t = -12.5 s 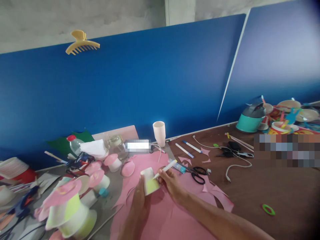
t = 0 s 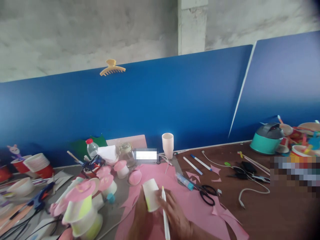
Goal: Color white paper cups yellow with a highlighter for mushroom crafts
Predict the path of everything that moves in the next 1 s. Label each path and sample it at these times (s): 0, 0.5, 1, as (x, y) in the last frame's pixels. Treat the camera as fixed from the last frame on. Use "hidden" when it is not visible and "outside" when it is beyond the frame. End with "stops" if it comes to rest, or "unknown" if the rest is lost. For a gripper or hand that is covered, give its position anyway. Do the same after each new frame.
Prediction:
white paper cup partly colored yellow: (151, 195) (155, 190) (159, 187)
yellow highlighter with white barrel: (166, 215) (169, 202) (172, 193)

